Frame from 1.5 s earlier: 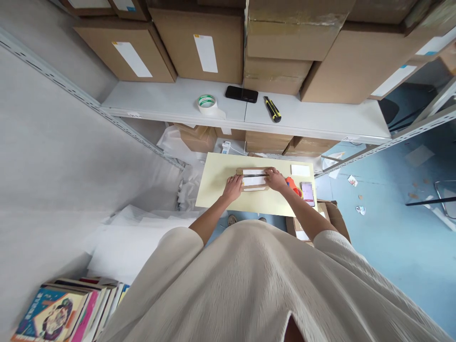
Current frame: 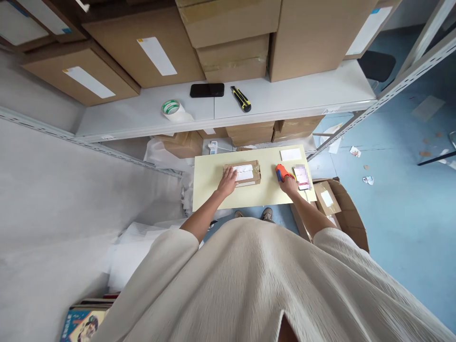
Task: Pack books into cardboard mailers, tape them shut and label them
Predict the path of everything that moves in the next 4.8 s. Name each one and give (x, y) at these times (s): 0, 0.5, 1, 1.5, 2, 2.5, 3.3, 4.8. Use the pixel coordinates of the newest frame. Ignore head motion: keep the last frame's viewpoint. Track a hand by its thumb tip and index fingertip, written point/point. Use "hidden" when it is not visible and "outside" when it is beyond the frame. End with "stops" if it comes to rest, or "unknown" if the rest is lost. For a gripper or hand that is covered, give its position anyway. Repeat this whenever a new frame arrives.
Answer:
orange and blue tape dispenser: (283, 174) (267, 160) (244, 164) (253, 166) (250, 167) (241, 170) (236, 169) (235, 170)
left hand: (236, 183)/(237, 171) (238, 183)/(239, 171) (239, 183)/(240, 171) (234, 164)/(233, 160) (240, 165)/(234, 159) unknown
right hand: (279, 178)/(280, 179) (277, 155)/(276, 159) (251, 171)/(257, 164) (258, 174)/(261, 165) (258, 175)/(260, 165) (254, 177)/(253, 167) stops

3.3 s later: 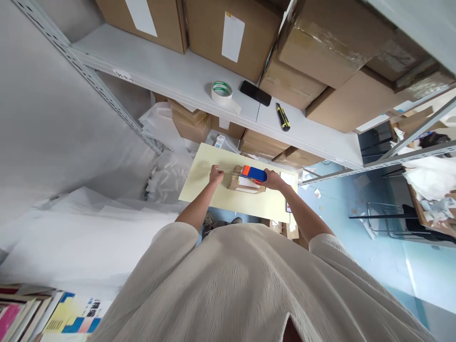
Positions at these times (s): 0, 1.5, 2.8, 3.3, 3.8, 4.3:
orange and blue tape dispenser: (254, 174) (255, 175) (271, 182) (271, 183) (277, 186) (280, 187)
right hand: (257, 185)/(262, 176) (261, 187)/(263, 176) (275, 189)/(273, 181) (272, 191)/(269, 183) (276, 187)/(278, 188) (276, 193)/(277, 191)

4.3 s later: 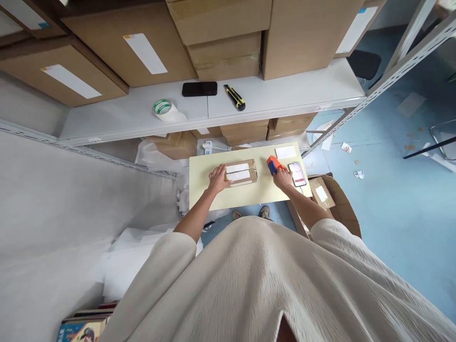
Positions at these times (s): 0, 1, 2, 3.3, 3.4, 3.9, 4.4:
small cardboard box with white labels: (239, 173) (239, 173) (243, 183) (239, 168) stops
orange and blue tape dispenser: (276, 166) (272, 173) (274, 174) (268, 163) (264, 162) (249, 161) (252, 163)
left hand: (234, 180)/(227, 164) (230, 183)/(226, 168) (230, 188)/(229, 175) (242, 178)/(241, 167) (241, 175)/(240, 166) (227, 168)/(228, 166) (241, 159)/(237, 156)
right hand: (274, 173)/(276, 170) (273, 179)/(274, 177) (254, 178)/(253, 171) (274, 166)/(273, 167) (271, 163)/(270, 165) (251, 160)/(256, 163) (254, 170)/(256, 161)

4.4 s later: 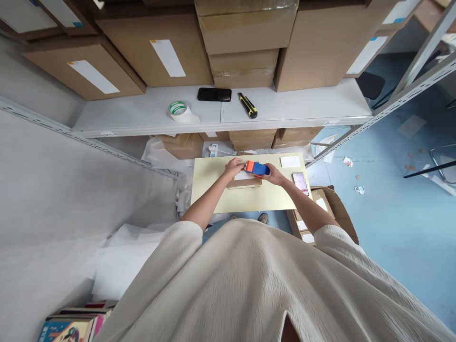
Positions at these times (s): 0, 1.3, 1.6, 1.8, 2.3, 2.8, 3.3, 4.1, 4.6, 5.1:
orange and blue tape dispenser: (257, 169) (270, 174) (279, 178) (288, 187) (273, 195) (270, 200) (268, 201) (270, 197) (270, 185) (276, 197)
left hand: (247, 164)/(243, 161) (257, 170)/(255, 160) (261, 166)/(259, 156) (258, 164)/(259, 155) unknown
right hand: (259, 176)/(261, 168) (268, 183)/(276, 178) (278, 187)/(286, 182) (284, 194)/(293, 193) (272, 205)/(276, 202) (268, 209)/(272, 207) (267, 209)/(270, 207) (269, 204)/(272, 202) (270, 192)/(271, 191) (278, 203)/(279, 201)

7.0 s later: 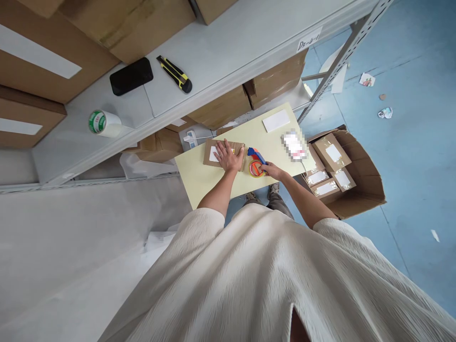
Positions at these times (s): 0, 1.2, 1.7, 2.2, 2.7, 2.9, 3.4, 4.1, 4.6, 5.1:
orange and blue tape dispenser: (256, 161) (263, 171) (257, 157) (259, 172) (262, 172) (260, 164) (261, 167) (251, 165) (258, 167) (258, 126)
left hand: (242, 148)/(224, 139) (237, 163)/(231, 144) (237, 149)/(221, 138) (231, 139)/(216, 140) (240, 162)/(232, 144) (240, 156)/(227, 142) (233, 149)/(218, 143) (233, 151)/(220, 144) (233, 151)/(220, 143) (230, 158)/(221, 148)
right hand: (258, 169)/(259, 167) (264, 178)/(266, 175) (259, 165)/(261, 164) (261, 181)/(262, 177) (264, 180)/(264, 175) (262, 173)/(262, 170) (264, 176)/(264, 171) (255, 172)/(255, 166) (259, 175)/(264, 168) (268, 129)/(271, 131)

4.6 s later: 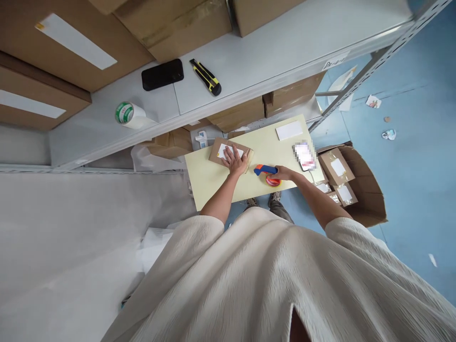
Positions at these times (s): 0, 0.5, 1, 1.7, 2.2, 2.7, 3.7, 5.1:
small cardboard box with white labels: (230, 155) (229, 160) (234, 172) (234, 172) (234, 172) (233, 166) (231, 164) (232, 161)
orange and blue tape dispenser: (268, 173) (276, 133) (258, 55) stops
left hand: (244, 155)/(232, 146) (242, 161)/(233, 151) (242, 175)/(235, 163) (228, 171)/(230, 163) (224, 172)/(217, 160) (222, 175)/(215, 165) (234, 169)/(230, 160) (266, 172)/(268, 165)
right hand: (268, 180)/(273, 174) (286, 136)/(289, 139) (267, 65)/(265, 43) (254, 158)/(251, 153) (243, 167)/(251, 155) (244, 162)/(253, 156) (267, 153)/(268, 151) (281, 134)/(291, 127)

